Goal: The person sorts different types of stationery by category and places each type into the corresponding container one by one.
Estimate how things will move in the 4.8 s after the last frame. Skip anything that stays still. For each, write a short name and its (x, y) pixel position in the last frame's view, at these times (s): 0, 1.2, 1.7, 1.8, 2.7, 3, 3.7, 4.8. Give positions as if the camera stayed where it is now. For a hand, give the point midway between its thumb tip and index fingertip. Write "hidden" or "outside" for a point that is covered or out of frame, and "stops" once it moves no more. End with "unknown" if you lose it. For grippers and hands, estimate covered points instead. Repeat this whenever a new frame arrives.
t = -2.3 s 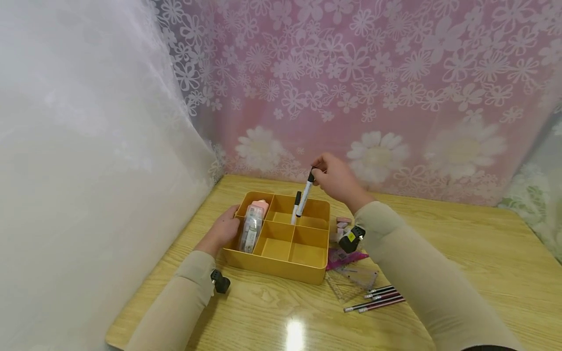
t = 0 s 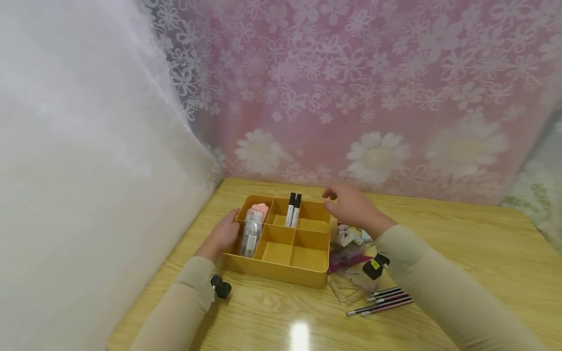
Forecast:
white marker with black cap: (480, 307) (480, 307) (479, 304) (479, 304) (451, 277) (414, 257) (330, 208) (284, 209)
right hand: (329, 200) (447, 252) (451, 272) (452, 272) (432, 245) (404, 224) (340, 181) (289, 194)

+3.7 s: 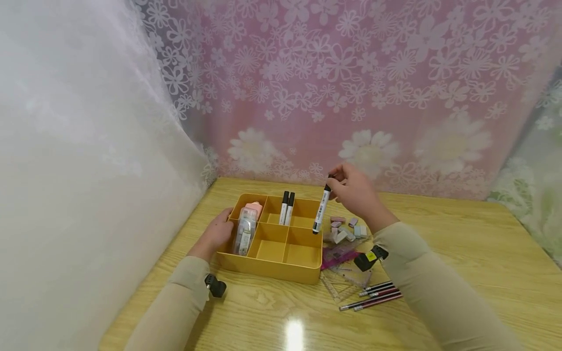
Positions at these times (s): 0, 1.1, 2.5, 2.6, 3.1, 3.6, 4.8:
white marker with black cap: (322, 205) (277, 207) stops
black striped pencil: (381, 286) (381, 286) (381, 286) (381, 286) (381, 286) (381, 286) (399, 273)
right hand: (332, 179) (282, 192) (346, 207) (354, 209) (393, 231) (425, 257) (433, 268)

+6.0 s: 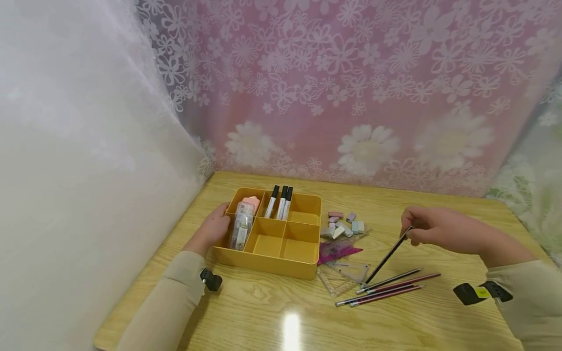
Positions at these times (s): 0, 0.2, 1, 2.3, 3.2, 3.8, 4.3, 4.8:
black striped pencil: (386, 258) (383, 251) (336, 231) (283, 229) stops
right hand: (411, 231) (402, 224) (360, 197) (292, 203) (298, 203) (350, 219) (369, 219) (381, 232)

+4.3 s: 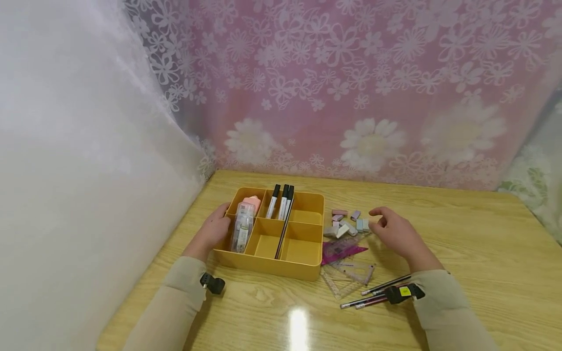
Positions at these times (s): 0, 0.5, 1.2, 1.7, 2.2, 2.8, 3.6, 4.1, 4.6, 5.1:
black striped pencil: (389, 284) (389, 284) (395, 277) (389, 276) (381, 267) (384, 237) (287, 217) (277, 231) (282, 230) (280, 227)
right hand: (373, 218) (386, 231) (429, 267) (427, 266) (418, 243) (402, 199) (304, 185) (285, 199) (296, 196) (346, 215)

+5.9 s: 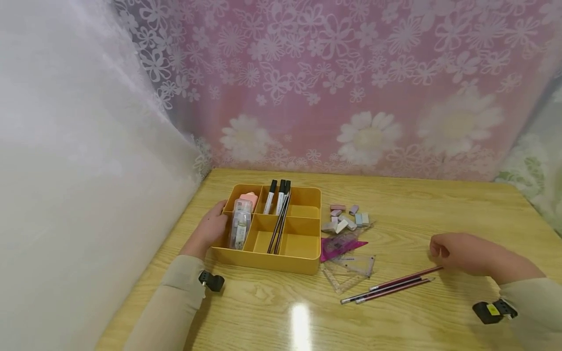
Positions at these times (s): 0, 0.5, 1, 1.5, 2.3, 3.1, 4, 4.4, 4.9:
red striped pencil: (407, 278) (401, 279) (399, 276) (395, 271) (375, 256) (378, 238) (378, 245) (382, 244) (383, 229)
dark striped pencil: (382, 290) (382, 290) (382, 290) (382, 290) (386, 301) (427, 340) (459, 345) stops
red striped pencil: (394, 291) (394, 291) (394, 291) (394, 291) (396, 305) (464, 346) hidden hidden hidden
right hand: (437, 256) (446, 266) (445, 269) (446, 258) (405, 245) (404, 229) (407, 234) (414, 238) (404, 214)

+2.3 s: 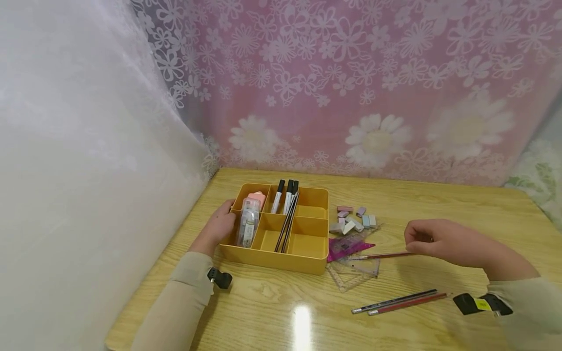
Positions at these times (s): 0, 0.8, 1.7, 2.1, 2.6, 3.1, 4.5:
red striped pencil: (386, 255) (386, 239) (386, 246) (389, 246) (391, 230) (371, 217) (281, 226)
dark striped pencil: (395, 301) (435, 342) (468, 349) stops
red striped pencil: (409, 303) (474, 348) hidden hidden hidden hidden hidden
right hand: (413, 247) (411, 232) (415, 237) (421, 241) (413, 217) (389, 193) (289, 197)

